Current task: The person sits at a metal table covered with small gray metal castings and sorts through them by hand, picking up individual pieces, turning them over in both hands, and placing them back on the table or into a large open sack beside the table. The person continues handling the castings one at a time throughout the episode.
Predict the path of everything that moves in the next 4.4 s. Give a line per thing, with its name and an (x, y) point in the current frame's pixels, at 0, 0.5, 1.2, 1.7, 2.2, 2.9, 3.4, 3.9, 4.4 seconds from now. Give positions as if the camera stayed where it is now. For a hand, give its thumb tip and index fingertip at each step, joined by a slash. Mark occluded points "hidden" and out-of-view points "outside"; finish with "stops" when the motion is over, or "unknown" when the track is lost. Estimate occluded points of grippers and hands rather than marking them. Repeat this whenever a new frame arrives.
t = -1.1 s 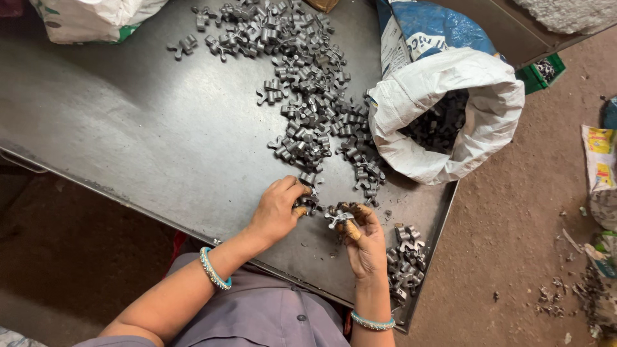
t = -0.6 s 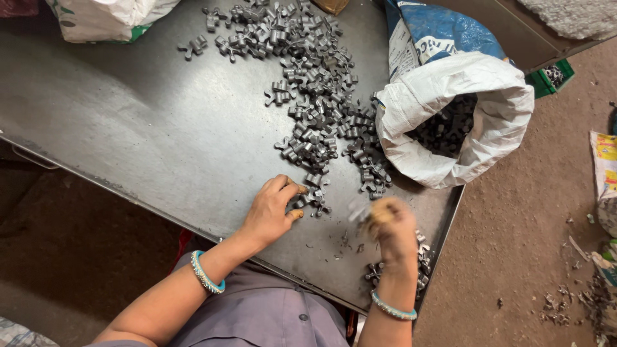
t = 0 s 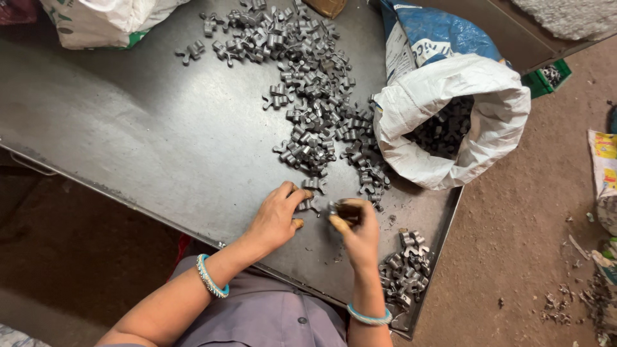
gray metal casting: (335, 209) (344, 231) hidden hidden hidden hidden hidden hidden hidden
gray metal casting: (308, 205) (316, 211) (314, 212) (319, 216) (328, 223) hidden hidden hidden hidden
gray metal casting: (313, 184) (313, 184) (313, 184) (313, 184) (313, 184) (303, 178) (346, 217) (358, 223) hidden
bunch of gray metal castings: (307, 158) (307, 158) (307, 158) (307, 158) (307, 158) (307, 149) (315, 194) (314, 207) (315, 210)
gray metal casting: hidden hidden hidden hidden hidden hidden hidden (338, 218) (352, 217)
left hand: (301, 223)/(309, 195) (311, 229)/(320, 204) (310, 229)/(314, 205) (297, 210)/(304, 189) (320, 224)/(320, 211) (281, 163)/(311, 128) (306, 217)/(310, 183) (307, 232)/(311, 200) (311, 233)/(314, 202)
right hand: (331, 218)/(344, 204) (357, 238)/(360, 219) (407, 201)/(423, 189) (324, 226)/(332, 212) (346, 227)/(341, 215) (326, 197)/(313, 181) (358, 213)/(364, 202) (362, 220)/(367, 211) (353, 222)/(364, 212)

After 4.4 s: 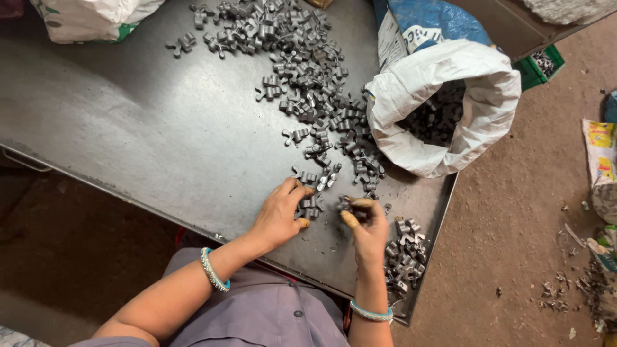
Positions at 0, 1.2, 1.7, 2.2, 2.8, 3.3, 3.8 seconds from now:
gray metal casting: hidden (335, 188) (346, 207) hidden hidden hidden hidden
gray metal casting: hidden hidden hidden (313, 176) (341, 198) (329, 197) hidden
left hand: (308, 223)/(310, 192) (317, 205)/(316, 179) (328, 203)/(334, 184) (303, 189)/(303, 165) (330, 200)/(331, 181) (320, 193)/(313, 191) (297, 171)/(294, 161)
right hand: (349, 211)/(360, 201) (335, 197)/(345, 185) (361, 205)/(355, 191) (324, 188)/(352, 167) (341, 200)/(356, 187) (341, 197)/(340, 189) (333, 185)/(341, 166)

